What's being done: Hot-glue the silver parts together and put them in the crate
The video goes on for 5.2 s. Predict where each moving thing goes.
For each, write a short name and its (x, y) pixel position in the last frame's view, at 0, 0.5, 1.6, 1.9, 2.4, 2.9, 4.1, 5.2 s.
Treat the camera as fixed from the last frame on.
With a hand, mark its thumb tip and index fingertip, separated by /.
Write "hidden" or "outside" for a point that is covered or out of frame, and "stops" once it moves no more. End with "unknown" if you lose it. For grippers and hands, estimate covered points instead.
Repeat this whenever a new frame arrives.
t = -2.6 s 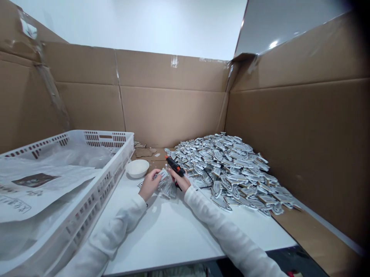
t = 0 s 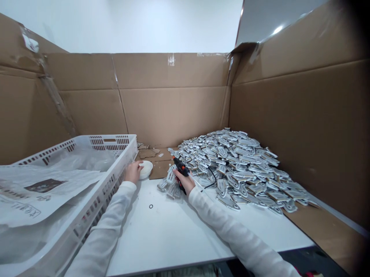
black hot glue gun: (180, 168) (182, 167) (184, 166) (182, 166) (175, 172) (176, 171) (187, 164) (177, 172)
silver patterned part: hidden hidden (174, 172) (173, 171) (161, 172) (162, 172) (164, 170) (163, 178)
left hand: (142, 166)/(143, 164) (172, 177)/(173, 177) (172, 176)/(173, 176) (173, 174)/(170, 172) (165, 169)/(161, 172) (166, 171)/(162, 173) (166, 170)/(162, 173) (163, 173)/(163, 171)
right hand: (174, 170)/(177, 175) (175, 168)/(176, 173) (177, 166)/(178, 172) (175, 167)/(176, 174) (173, 169)/(174, 178) (173, 170)/(176, 180) (184, 162)/(184, 171) (175, 172)/(178, 180)

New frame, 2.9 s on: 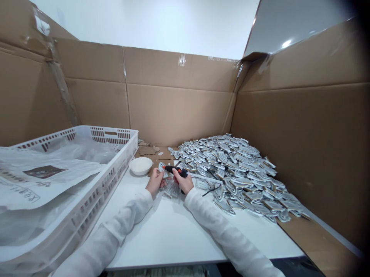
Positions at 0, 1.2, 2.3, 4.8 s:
black hot glue gun: (176, 171) (187, 165) (177, 172) (182, 167)
left hand: (166, 170)/(162, 171) (166, 169)/(162, 171) (163, 171)/(163, 169) (144, 165)/(141, 166)
right hand: (174, 170)/(175, 179) (185, 162)/(184, 171) (175, 172)/(178, 180) (176, 171)/(177, 173)

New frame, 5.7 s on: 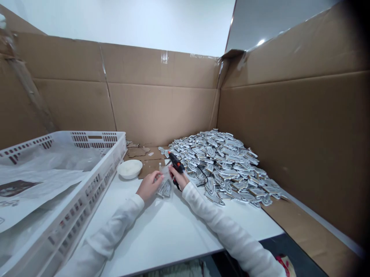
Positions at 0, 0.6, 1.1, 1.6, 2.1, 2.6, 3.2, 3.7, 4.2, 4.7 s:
black hot glue gun: (176, 164) (181, 163) (180, 163) (177, 165) (177, 165) (166, 179) (164, 180) (159, 184) (162, 177) (164, 175)
clear plastic parts bag: (165, 183) (162, 187) (144, 163) hidden hidden hidden hidden hidden hidden hidden
silver patterned part: hidden hidden (154, 192) (154, 192) (155, 177) (154, 178) (153, 180) (153, 185) (153, 185) (147, 174)
left hand: (164, 178)/(164, 178) (162, 176)/(162, 180) (140, 154)/(145, 154) (158, 177)/(156, 176) (153, 173)/(157, 170) (151, 170)/(160, 169) (150, 171)/(161, 170) (154, 173)/(160, 172) (157, 178)/(157, 176) (151, 172)/(149, 170)
right hand: (169, 166)/(170, 171) (175, 164)/(175, 170) (174, 166)/(174, 171) (171, 167)/(172, 173) (169, 167)/(169, 169) (162, 180)/(161, 183) (159, 182)/(162, 185) (159, 184)/(158, 186) (157, 181)/(156, 180) (160, 177)/(163, 180)

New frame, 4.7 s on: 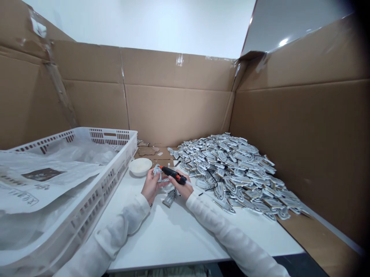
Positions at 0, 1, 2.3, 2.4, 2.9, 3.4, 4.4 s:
black hot glue gun: (173, 175) (175, 176) (175, 175) (178, 173) (184, 166) (174, 175) (175, 175)
right hand: (170, 176)/(173, 180) (172, 175)/(172, 180) (171, 175)/(174, 180) (174, 172)/(178, 178) (183, 165)/(182, 173) (172, 175)/(175, 183) (172, 175)/(173, 180)

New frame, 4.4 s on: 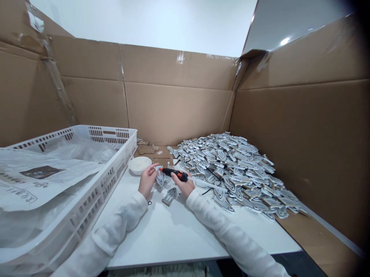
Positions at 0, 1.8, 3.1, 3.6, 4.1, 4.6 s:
black hot glue gun: (175, 174) (239, 127) (208, 141) (202, 135) (196, 129) (176, 162)
silver patterned part: (160, 177) (235, 125) (244, 129) hidden hidden hidden
left hand: (160, 171)/(159, 164) (145, 163)/(142, 167) (169, 173)/(168, 175) unknown
right hand: (172, 174)/(173, 178) (229, 124)/(230, 125) (202, 138)/(203, 141) unknown

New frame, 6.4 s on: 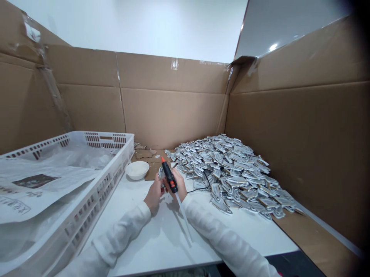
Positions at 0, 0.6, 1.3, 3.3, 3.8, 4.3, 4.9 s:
black hot glue gun: (169, 175) (168, 176) (170, 172) (171, 174) (174, 171) (178, 169) (171, 175)
silver patterned part: (161, 177) (160, 176) (161, 175) (155, 170) (154, 168) (160, 177) (156, 175)

